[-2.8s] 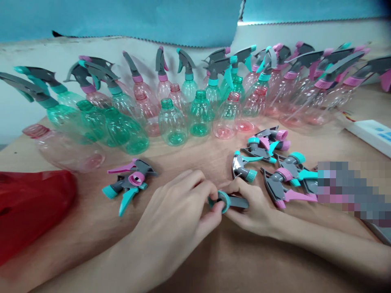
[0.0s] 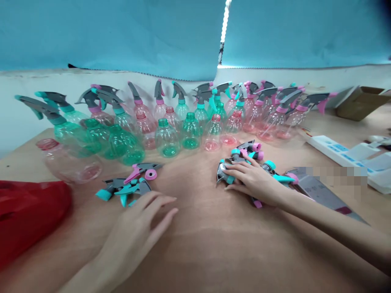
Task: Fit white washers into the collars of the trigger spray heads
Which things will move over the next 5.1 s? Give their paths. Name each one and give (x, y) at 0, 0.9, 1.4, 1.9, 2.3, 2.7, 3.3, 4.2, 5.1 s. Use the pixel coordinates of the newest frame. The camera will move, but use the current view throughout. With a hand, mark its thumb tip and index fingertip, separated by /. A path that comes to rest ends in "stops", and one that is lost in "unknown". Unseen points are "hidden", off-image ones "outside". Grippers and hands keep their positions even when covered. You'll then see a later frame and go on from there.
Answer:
teal and grey trigger spray head: (224, 173) (216, 207) (224, 214) (228, 217) (228, 217) (220, 209) (205, 183) (206, 189) (204, 192)
right hand: (228, 187)/(223, 175) (224, 196)/(203, 202) (226, 250)/(209, 235) (239, 257)/(226, 248) (244, 259)/(220, 246) (211, 239)/(203, 208) (218, 212)/(216, 186) (211, 206)/(206, 194) (208, 211)/(203, 199)

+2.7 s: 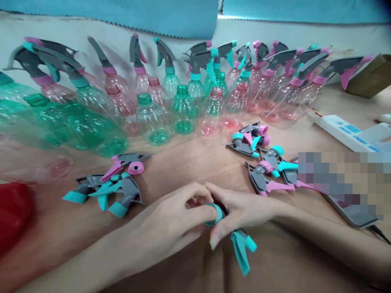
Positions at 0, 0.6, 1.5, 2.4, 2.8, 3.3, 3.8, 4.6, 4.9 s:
teal and grey trigger spray head: (227, 226) (205, 185) (208, 192) (206, 196) (207, 195) (206, 197) (207, 196) stops
left hand: (204, 227)/(218, 229) (202, 193)/(197, 187) (206, 212)/(211, 199) (197, 205)/(208, 209) (202, 213)/(210, 209) (196, 208)/(203, 213) (200, 207)/(203, 211) (201, 207)/(204, 206) (199, 204)/(206, 210)
right hand: (212, 256)/(200, 211) (220, 218)/(219, 190) (210, 206)/(203, 192) (206, 213)/(200, 198) (207, 212)/(199, 197) (206, 212)/(197, 199) (205, 211)/(198, 200) (207, 207)/(199, 195) (206, 209)/(199, 197)

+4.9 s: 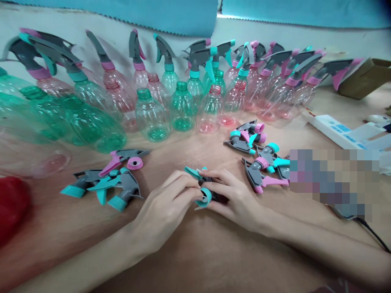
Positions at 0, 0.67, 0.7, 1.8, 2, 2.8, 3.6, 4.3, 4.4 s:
teal and grey trigger spray head: (206, 187) (206, 188) (206, 188) (202, 196) (202, 196) (201, 196) (200, 194) (202, 195) (204, 197)
left hand: (198, 196)/(205, 202) (199, 200)/(207, 197) (199, 202)/(208, 198) (194, 203)/(201, 202) (194, 203)/(200, 205) (194, 202)/(196, 206) (194, 203)/(190, 210) (193, 203)/(196, 203) (189, 208)/(192, 207)
right hand: (205, 202)/(198, 191) (203, 207)/(196, 190) (203, 207)/(197, 190) (201, 213)/(194, 195) (201, 213)/(193, 196) (201, 209)/(194, 195) (204, 208)/(194, 195) (201, 208)/(198, 196) (202, 208)/(202, 200)

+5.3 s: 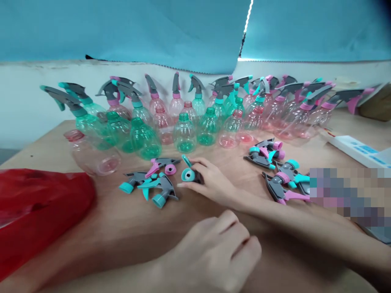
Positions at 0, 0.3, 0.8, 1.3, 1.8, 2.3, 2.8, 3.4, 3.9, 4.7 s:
teal and grey trigger spray head: (192, 174) (178, 176) (189, 169) stops
teal and grey trigger spray head: (258, 159) (258, 159) (258, 159) (256, 149) (247, 166) (224, 187) (224, 194) (224, 195) (229, 194) (231, 193)
left hand: (246, 251)/(250, 250) (245, 258)/(235, 262) (232, 220)/(236, 227) (231, 204)/(238, 210) (226, 202)/(233, 207) (220, 193)/(224, 185) (218, 201)/(222, 196) (216, 205)/(223, 197) (218, 199)/(222, 194) (214, 197)/(215, 204)
right hand: (182, 187)/(188, 176) (164, 193)/(174, 170) (269, 157)/(271, 160) (246, 149)/(259, 153) (239, 172)/(245, 168) (226, 195)/(220, 188) (225, 200)/(225, 199) (226, 201)/(224, 199) (229, 195)/(229, 197) (227, 197)/(234, 200)

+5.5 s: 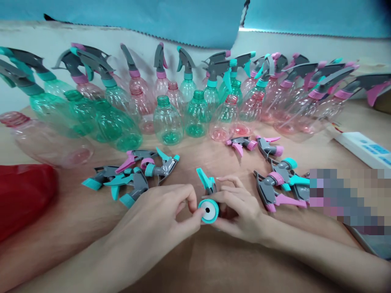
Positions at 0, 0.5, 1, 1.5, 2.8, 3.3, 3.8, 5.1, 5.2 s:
teal and grey trigger spray head: (210, 202) (212, 207) (212, 211) (212, 207) (209, 209) (147, 167) (160, 168) stops
pink and grey trigger spray head: (241, 143) (241, 143) (241, 143) (241, 143) (241, 143) (241, 143) (244, 143) (224, 206) (219, 204)
left hand: (198, 211)/(186, 218) (202, 215)/(205, 223) (203, 216)/(205, 231) (205, 215)/(199, 224) (211, 226)/(209, 223) (137, 178)/(129, 161) (130, 176)/(126, 168) (211, 193)/(210, 191) (204, 192)/(200, 191)
right hand: (207, 216)/(206, 205) (208, 222)/(209, 211) (207, 225)/(208, 215) (210, 217)/(210, 209) (206, 226)/(211, 215) (249, 160)/(250, 154) (247, 147)/(252, 142) (208, 216)/(207, 197) (212, 216)/(203, 194)

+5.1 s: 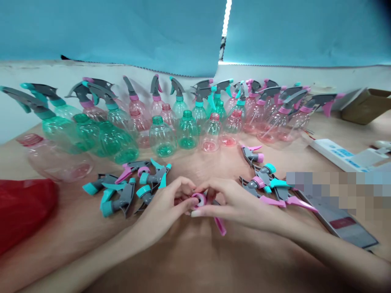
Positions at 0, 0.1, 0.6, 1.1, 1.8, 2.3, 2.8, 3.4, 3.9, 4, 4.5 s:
pink and grey trigger spray head: (208, 206) (204, 205) (193, 205) (193, 207) (193, 211) (194, 213) (194, 215) (195, 224) (195, 218) (194, 218) (194, 215)
small white washer: hidden hidden hidden hidden hidden hidden hidden hidden (191, 210) (191, 209) (187, 196)
left hand: (198, 196)/(197, 195) (192, 196)/(189, 195) (180, 198)/(193, 199) (179, 202)/(189, 200) (177, 202)/(187, 203) (181, 205)/(185, 208) (184, 205)/(190, 211) (188, 208)/(191, 225) (185, 206)/(186, 214) (184, 207)/(189, 211) (173, 203)/(188, 200)
right hand: (195, 216)/(195, 200) (198, 215)/(192, 198) (188, 210)/(186, 201) (188, 213)/(185, 207) (189, 217)/(183, 208) (190, 220)/(184, 211) (189, 221)/(187, 217) (191, 238)/(186, 225) (192, 230)/(188, 216) (191, 229)/(188, 215) (189, 226)/(189, 210)

